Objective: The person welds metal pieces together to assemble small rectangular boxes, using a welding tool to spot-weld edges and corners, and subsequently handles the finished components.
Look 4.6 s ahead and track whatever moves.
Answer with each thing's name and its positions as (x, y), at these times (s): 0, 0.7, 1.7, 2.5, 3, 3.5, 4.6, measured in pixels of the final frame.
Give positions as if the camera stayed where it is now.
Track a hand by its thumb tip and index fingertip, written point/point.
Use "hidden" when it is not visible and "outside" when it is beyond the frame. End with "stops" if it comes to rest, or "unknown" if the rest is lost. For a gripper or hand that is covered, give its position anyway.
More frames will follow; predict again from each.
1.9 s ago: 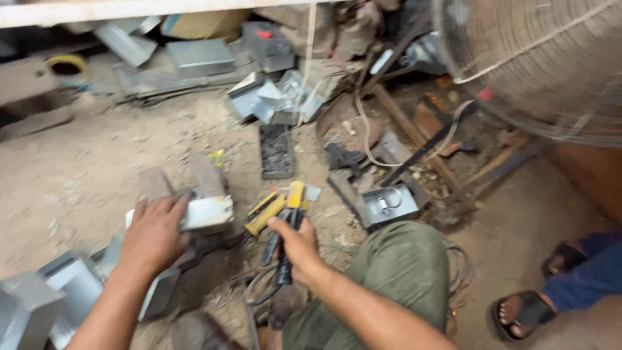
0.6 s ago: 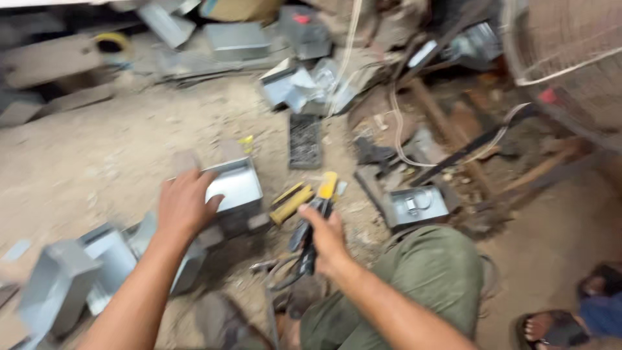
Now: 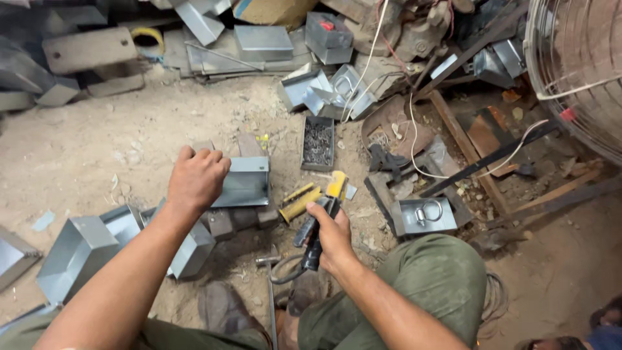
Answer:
shiny rectangular metal box: (229, 182) (220, 192) stops
yellow and black welding electrode holder: (326, 209) (299, 227) stops
left hand: (216, 168)/(217, 171) (228, 228)/(218, 195) (225, 238)/(220, 196) (220, 243)/(220, 197) (212, 242)/(221, 197) (210, 244)/(220, 196) (204, 246)/(222, 197)
right hand: (310, 205)/(316, 211) (280, 241)/(297, 230) stops

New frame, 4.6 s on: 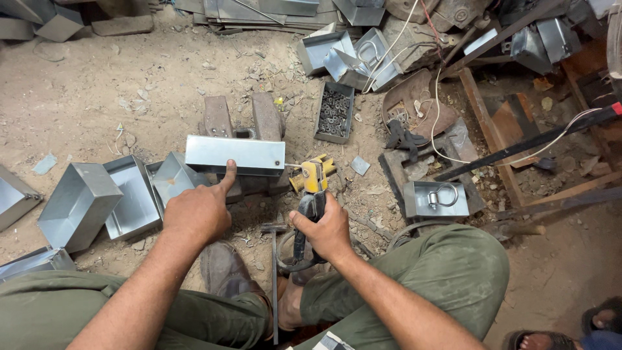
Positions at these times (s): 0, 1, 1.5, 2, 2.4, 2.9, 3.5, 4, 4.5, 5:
yellow and black welding electrode holder: (311, 200) (317, 197) (313, 198) (313, 196) (318, 192) (315, 189) (313, 191) (309, 187) (319, 177) (316, 177)
left hand: (212, 211)/(232, 161) (217, 210)/(234, 162) (215, 211)/(234, 161) (215, 209)/(233, 161) (223, 212)/(233, 161) (300, 246)/(290, 216) (307, 252)/(294, 233) (297, 250)/(290, 217) (309, 253)/(295, 220) (310, 251)/(293, 228)
right hand: (293, 214)/(309, 207) (297, 215)/(309, 200) (294, 211)/(312, 201) (297, 213)/(307, 211) (301, 203)/(318, 193) (295, 203)/(311, 195) (295, 204)/(310, 194) (294, 207)/(307, 185) (298, 190)/(312, 182) (296, 191)/(312, 183)

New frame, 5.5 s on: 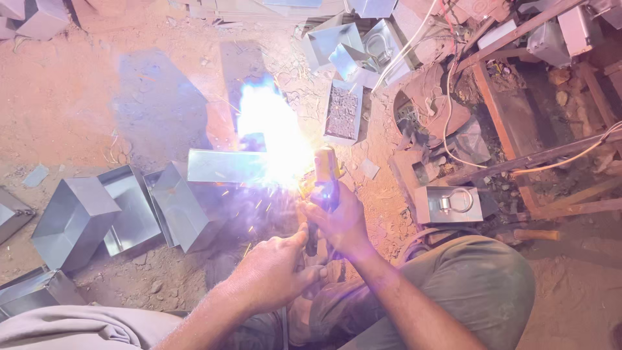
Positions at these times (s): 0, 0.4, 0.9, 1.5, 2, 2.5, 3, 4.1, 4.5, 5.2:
shiny rectangular metal box: (239, 167) (239, 167) (243, 166) (261, 165) (260, 173) (241, 163) stops
yellow and black welding electrode holder: (326, 190) (336, 186) (343, 185) (364, 183) (348, 191) (327, 202) (323, 199) (325, 199) (322, 200) (327, 201)
left hand: (320, 274)/(301, 240) (315, 268)/(305, 240) (226, 177)/(230, 180) (246, 136)/(245, 141) (267, 152)/(270, 133) (318, 252)/(302, 239) (313, 250)/(298, 247) stops
right hand: (305, 206)/(316, 194) (314, 197)/(329, 190) (319, 194)/(335, 191) (339, 185)/(348, 183) (326, 196)/(338, 197) (307, 208)/(321, 203) (304, 207)/(318, 202) (307, 206)/(319, 203) (303, 208)/(317, 202) (302, 220)/(304, 208)

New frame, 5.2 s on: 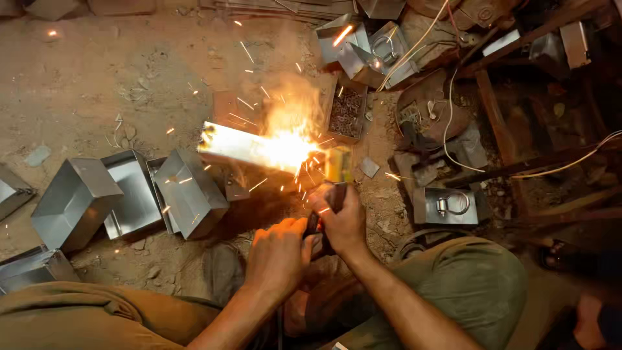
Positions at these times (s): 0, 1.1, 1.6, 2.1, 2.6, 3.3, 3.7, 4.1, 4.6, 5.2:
yellow and black welding electrode holder: (333, 191) (326, 200) (327, 203) (328, 203) (328, 208) (323, 209) (330, 203) (336, 197) (362, 179) (383, 172)
left hand: (313, 240)/(304, 234) (310, 254)/(294, 250) (309, 253)/(297, 247) (302, 258)/(295, 256) (306, 259)/(293, 258) (309, 263)/(290, 258) (303, 258)/(292, 256) (314, 258)/(299, 255) (298, 284)/(279, 263) (300, 293)/(292, 285)
right hand: (308, 208)/(310, 196) (305, 208)/(319, 206) (304, 209)/(317, 207) (309, 227)/(316, 228) (308, 217)/(320, 212) (303, 217)/(319, 214) (307, 215)/(314, 211) (321, 206)/(325, 204) (347, 178)/(348, 180) (358, 180)/(366, 174)

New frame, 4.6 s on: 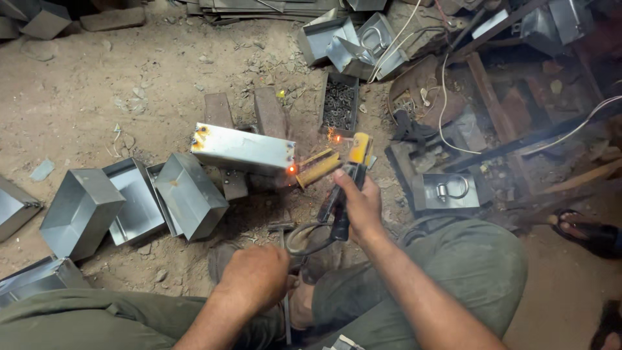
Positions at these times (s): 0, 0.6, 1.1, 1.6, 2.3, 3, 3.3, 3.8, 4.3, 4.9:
shiny rectangular metal box: (243, 150) (243, 150) (252, 151) (252, 164) (255, 164) (254, 163) (254, 163) (255, 162) (254, 151) (256, 155)
yellow and black welding electrode holder: (354, 175) (372, 167) (370, 169) (363, 174) (361, 176) (361, 177) (360, 178) (361, 178) (384, 175) (381, 171)
left hand: (294, 282)/(275, 263) (299, 292)/(291, 285) (245, 156)/(257, 126) (236, 176)/(250, 145) (233, 175)/(248, 145) (234, 174)/(251, 144) (231, 172)/(250, 144) (234, 170)/(252, 143) (251, 170)/(252, 140) (263, 178)/(257, 155)
right hand: (338, 174)/(340, 177) (347, 176)/(356, 170) (352, 167)/(357, 171) (350, 166)/(354, 168) (345, 170)/(350, 173) (348, 171)/(350, 172) (346, 174)/(350, 176) (346, 173)/(350, 176) (372, 166)/(377, 169) (367, 164)/(369, 167)

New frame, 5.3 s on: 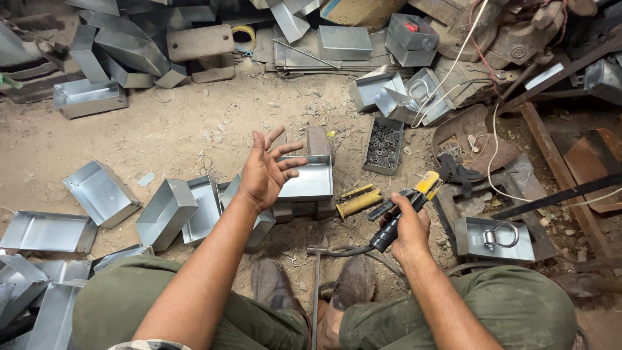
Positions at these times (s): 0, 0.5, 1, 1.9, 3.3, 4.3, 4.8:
shiny rectangular metal box: (299, 179) (298, 180) (299, 156) (300, 156) (295, 164) (298, 169) (298, 169)
yellow and black welding electrode holder: (409, 202) (412, 202) (416, 202) (405, 205) (407, 200) (361, 215) (358, 213)
left hand: (285, 139)/(287, 133) (285, 155)/(289, 158) (293, 167)/(290, 170) (300, 173)/(304, 138) (295, 174)/(305, 145) (334, 240)/(337, 231) (348, 253)/(335, 241)
right hand: (395, 195)/(400, 199) (397, 195)/(402, 201) (397, 195)/(403, 200) (386, 198)/(394, 200) (388, 195)/(397, 199) (346, 218)/(355, 217) (342, 218)/(353, 217)

